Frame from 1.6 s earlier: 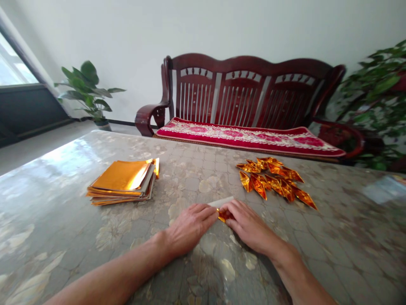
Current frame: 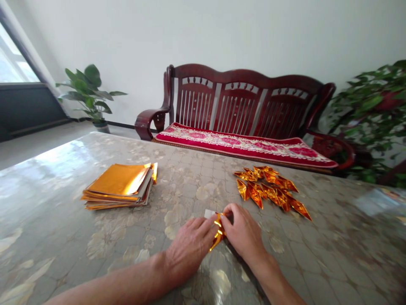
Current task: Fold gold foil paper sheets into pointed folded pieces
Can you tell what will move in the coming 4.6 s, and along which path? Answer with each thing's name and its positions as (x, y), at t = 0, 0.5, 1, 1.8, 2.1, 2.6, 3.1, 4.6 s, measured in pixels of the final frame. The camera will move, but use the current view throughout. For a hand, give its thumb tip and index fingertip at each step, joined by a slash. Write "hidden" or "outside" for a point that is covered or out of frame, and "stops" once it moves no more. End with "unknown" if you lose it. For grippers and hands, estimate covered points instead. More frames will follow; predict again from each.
right hand: (225, 215)/(225, 215) (222, 214)/(221, 212) (221, 214)/(220, 213) (219, 213)/(217, 217) (218, 213)/(217, 219) (217, 214)/(216, 219) (217, 214)/(215, 219) (228, 225)/(216, 224)

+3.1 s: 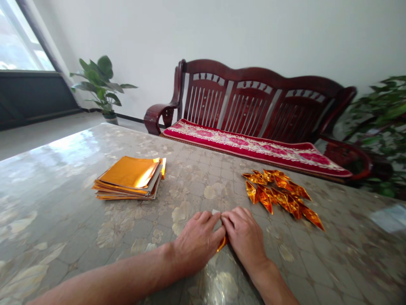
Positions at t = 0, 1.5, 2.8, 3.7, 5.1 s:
left hand: (222, 238)/(224, 232) (218, 239)/(223, 234) (219, 241)/(226, 235) (215, 242)/(225, 235) (217, 239)/(219, 240)
right hand: (225, 215)/(223, 219) (236, 228)/(224, 225) (231, 226)/(223, 223) (231, 223)/(223, 221) (227, 225)/(222, 230)

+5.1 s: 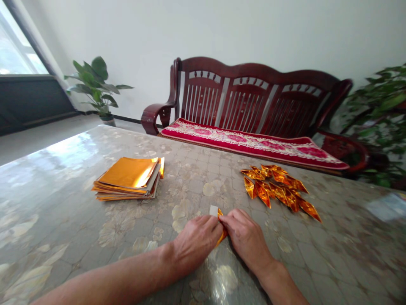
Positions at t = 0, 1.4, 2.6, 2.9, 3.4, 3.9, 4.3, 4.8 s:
right hand: (226, 221)/(221, 225) (239, 225)/(231, 232) (230, 215)/(215, 211) (230, 214)/(215, 211) (228, 214)/(215, 211) (230, 211)/(217, 204) (231, 216)/(218, 215) (227, 220)/(223, 222)

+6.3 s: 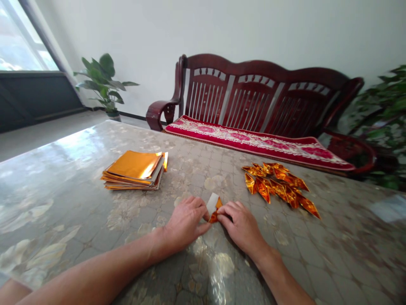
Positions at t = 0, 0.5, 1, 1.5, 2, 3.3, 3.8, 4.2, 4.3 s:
left hand: (209, 223)/(207, 221) (208, 219)/(206, 222) (208, 217)/(203, 220) (209, 218)/(202, 221) (210, 218)/(202, 221) (210, 217)/(214, 217) stops
right hand: (219, 214)/(218, 218) (217, 217)/(216, 221) (217, 214)/(219, 218) (216, 213)/(218, 217) (216, 213)/(217, 217) (216, 214)/(220, 206) (223, 215)/(220, 205) (220, 214)/(217, 207) (219, 213)/(217, 208)

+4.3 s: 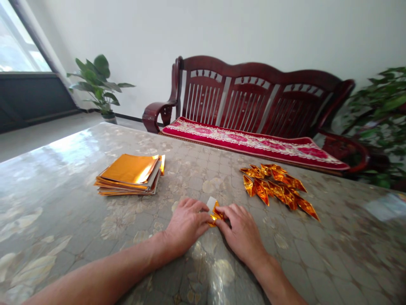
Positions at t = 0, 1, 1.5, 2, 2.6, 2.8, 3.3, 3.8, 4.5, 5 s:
left hand: (211, 224)/(214, 223) (211, 222)/(211, 217) (206, 219)/(210, 218) (212, 221)/(210, 216) (211, 219)/(210, 211) (210, 219)/(205, 202) (210, 220)/(203, 212) (210, 218)/(208, 214) (208, 218)/(211, 217) (209, 220)/(209, 220)

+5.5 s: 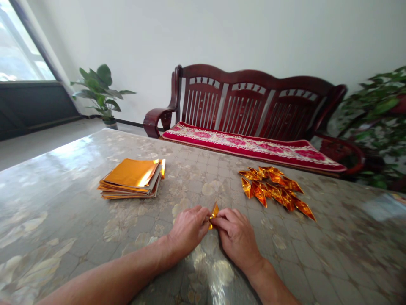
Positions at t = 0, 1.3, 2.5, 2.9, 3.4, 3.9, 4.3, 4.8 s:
gold foil paper piece: (213, 217) (216, 222) (216, 215) (215, 213) (215, 211) (214, 211) stops
left hand: (207, 222)/(209, 220) (217, 229)/(220, 219) (210, 215)/(206, 211) (206, 214)/(210, 211) (208, 213)/(208, 215) (209, 212)/(203, 215) (209, 214)/(205, 214) (207, 210)/(205, 214)
right hand: (219, 222)/(208, 220) (225, 217)/(219, 202) (222, 221)/(216, 207) (224, 221)/(215, 209) (224, 219)/(216, 209) (224, 215)/(217, 208) (217, 215)/(216, 217) (216, 213)/(216, 214)

